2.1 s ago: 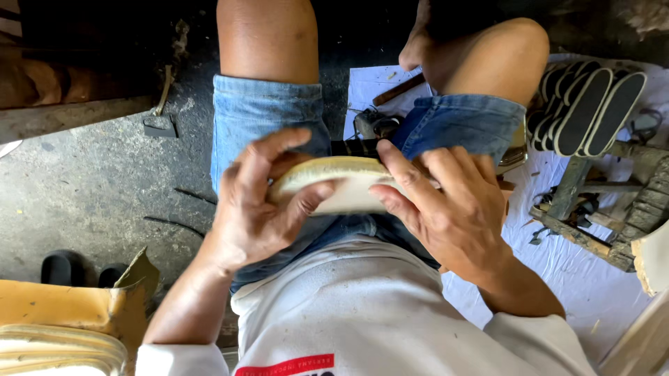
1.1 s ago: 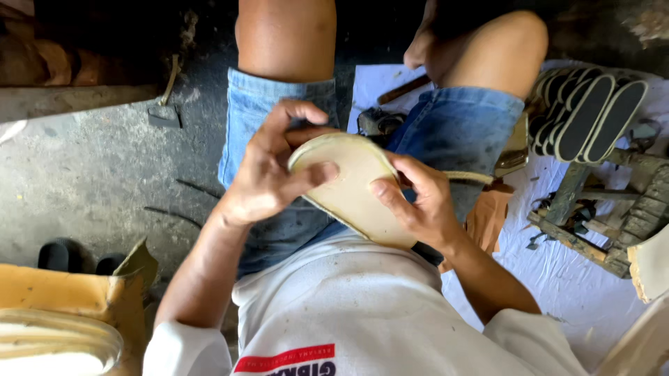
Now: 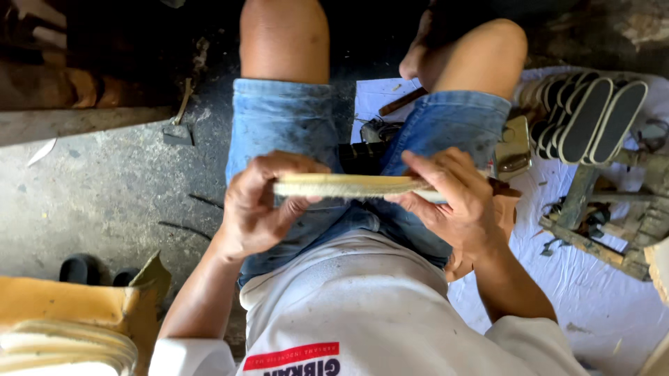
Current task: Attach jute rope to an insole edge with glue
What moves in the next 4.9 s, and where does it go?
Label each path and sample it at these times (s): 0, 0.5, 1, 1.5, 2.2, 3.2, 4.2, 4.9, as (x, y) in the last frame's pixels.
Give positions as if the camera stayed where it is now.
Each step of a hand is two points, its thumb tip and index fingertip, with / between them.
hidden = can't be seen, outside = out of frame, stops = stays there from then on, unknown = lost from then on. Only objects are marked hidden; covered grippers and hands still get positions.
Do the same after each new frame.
cream foam insole: (358, 184) (382, 167) (395, 166) (393, 163) (393, 163) (376, 148) (379, 139) (384, 139)
braided jute rope: (361, 192) (383, 190) (380, 192) (383, 192) (382, 188) (376, 171) (404, 164) (395, 158)
left hand: (324, 196)/(314, 171) (338, 176)/(352, 171) (353, 191)/(354, 172) (361, 192)/(359, 170) (364, 191)/(362, 173) (356, 175)/(353, 156) (368, 161)/(363, 148) (376, 160)/(364, 147)
right hand: (392, 191)/(405, 155) (420, 194)/(428, 187) (398, 203)/(417, 173) (399, 203)/(423, 173) (400, 191)/(418, 164) (384, 173)/(399, 145) (383, 164)/(393, 140) (403, 159)/(420, 137)

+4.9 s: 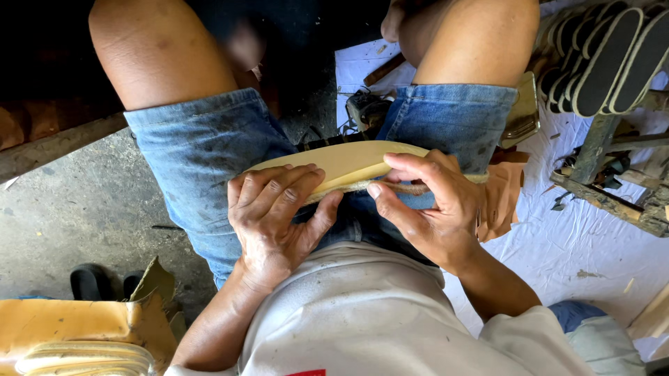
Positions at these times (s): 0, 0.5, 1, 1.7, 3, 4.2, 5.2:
cream foam insole: (345, 164) (345, 163) (344, 163) (355, 163) (346, 167) (334, 209) (352, 204)
braided jute rope: (361, 186) (359, 184) (387, 183) (383, 182) (365, 180) (341, 227) (382, 212)
left hand: (338, 190)/(321, 177) (336, 191)/(322, 178) (348, 183)/(335, 175) (357, 184)/(343, 163) (334, 200)/(317, 174) (285, 257)/(259, 192) (352, 222)/(345, 206)
right hand: (372, 183)/(388, 158) (370, 180)/(383, 157) (368, 181)/(376, 156) (398, 181)/(417, 152) (376, 167)/(381, 155) (375, 214)/(397, 172) (400, 214)/(422, 194)

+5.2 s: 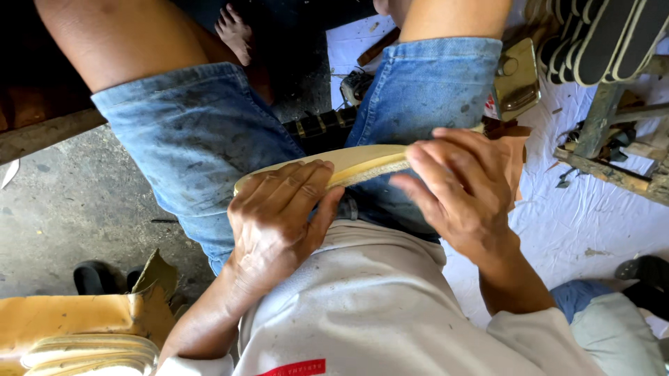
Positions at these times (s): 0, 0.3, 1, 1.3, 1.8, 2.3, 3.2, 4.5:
cream foam insole: (340, 166) (332, 165) (343, 154) (321, 166) (323, 174) (323, 113) (348, 117) (325, 129)
braided jute rope: (371, 173) (369, 188) (376, 173) (254, 207) (402, 196) (370, 171) (369, 182) (372, 172)
left hand: (340, 184)/(332, 168) (338, 189)/(328, 171) (355, 181)/(338, 155) (349, 185)/(378, 154) (343, 182)/(359, 177) (295, 157)/(327, 143) (307, 172)/(336, 165) (308, 173)/(332, 142)
right hand: (391, 176)/(412, 151) (392, 220)/(407, 205) (391, 186)/(411, 154) (397, 201)/(408, 168) unknown

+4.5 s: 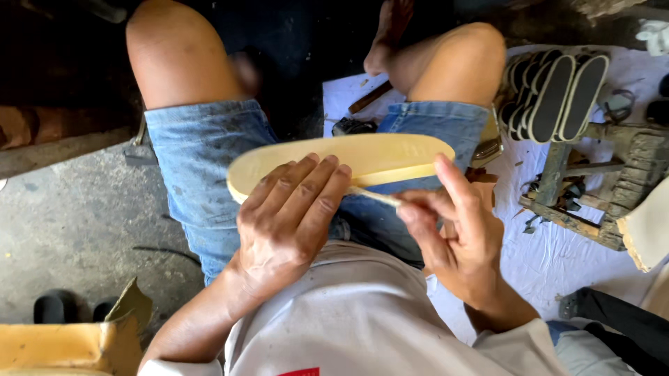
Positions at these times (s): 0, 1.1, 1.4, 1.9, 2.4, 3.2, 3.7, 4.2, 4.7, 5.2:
cream foam insole: (341, 159) (361, 147) (362, 147) (358, 147) (358, 142) (360, 142) (355, 145) (354, 150) (313, 151) (287, 185)
braided jute rope: (374, 195) (394, 162) (393, 162) (390, 162) (415, 158) (413, 156) (436, 150) (359, 165) (343, 121) (318, 164)
left hand: (326, 192)/(345, 170) (375, 169)/(357, 143) (374, 165)/(359, 146) (372, 160)/(359, 151) (394, 157)/(386, 133) (390, 156)/(386, 137) (388, 155)/(384, 140) (293, 175)/(291, 153) (228, 118)/(191, 85) (216, 135)/(225, 122)
right hand: (405, 215)/(433, 162) (409, 163)/(432, 131) (407, 160)/(427, 133) (404, 158)/(421, 134) (425, 165)/(455, 133) (426, 156)/(449, 124) (408, 154)/(434, 105) (407, 149)/(429, 104) (415, 161)/(422, 120) (348, 203)/(342, 181)

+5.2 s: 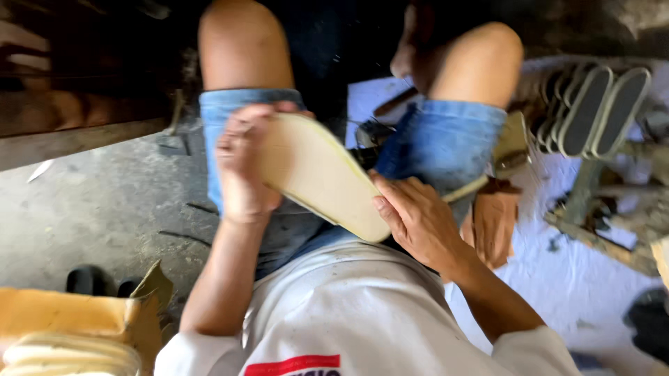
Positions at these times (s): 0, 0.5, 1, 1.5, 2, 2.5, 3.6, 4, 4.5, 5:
cream foam insole: (319, 178) (344, 180) (333, 177) (374, 172) (384, 204) (388, 187) (409, 185) (410, 181) (415, 181) (417, 177)
braided jute rope: (350, 159) (355, 147) (341, 141) (376, 182) (422, 242) (441, 207) (461, 220) (465, 217) (466, 208) (465, 204)
left hand: (259, 124)/(267, 112) (292, 118)/(301, 119) (297, 105)/(298, 100) (327, 213)/(309, 169) (380, 211)/(400, 198) (405, 206)/(420, 181) (435, 234)/(455, 182) (448, 222)/(458, 180) (446, 211)/(456, 180) (448, 206)/(456, 179)

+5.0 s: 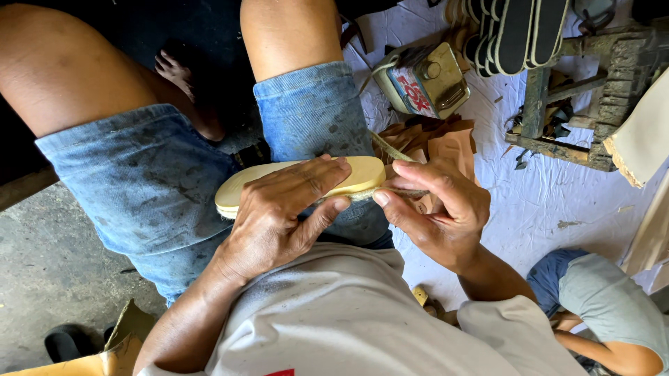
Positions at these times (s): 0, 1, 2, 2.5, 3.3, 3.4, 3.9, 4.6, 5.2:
cream foam insole: (301, 183) (297, 187) (261, 220) (283, 201) (291, 191) (291, 189) (293, 184) (291, 188) (296, 189)
braided jute rope: (364, 194) (340, 203) (316, 246) (342, 230) (345, 215) (346, 213) (355, 213) (348, 208) (330, 208)
left hand: (342, 205)/(346, 171) (289, 229)/(284, 186) (291, 246)/(303, 210) (331, 243)/(324, 196) (331, 233)/(327, 188) (331, 232)/(327, 187) (334, 225)/(333, 183) (334, 212)/(330, 182) (291, 222)/(306, 180)
right hand: (381, 194)/(399, 167) (373, 198)/(395, 161) (352, 248)/(370, 211) (367, 239)/(388, 214) (367, 210)/(379, 165) (365, 211)/(376, 164) (377, 223)/(395, 181) (361, 198)/(358, 157) (354, 192)/(347, 179)

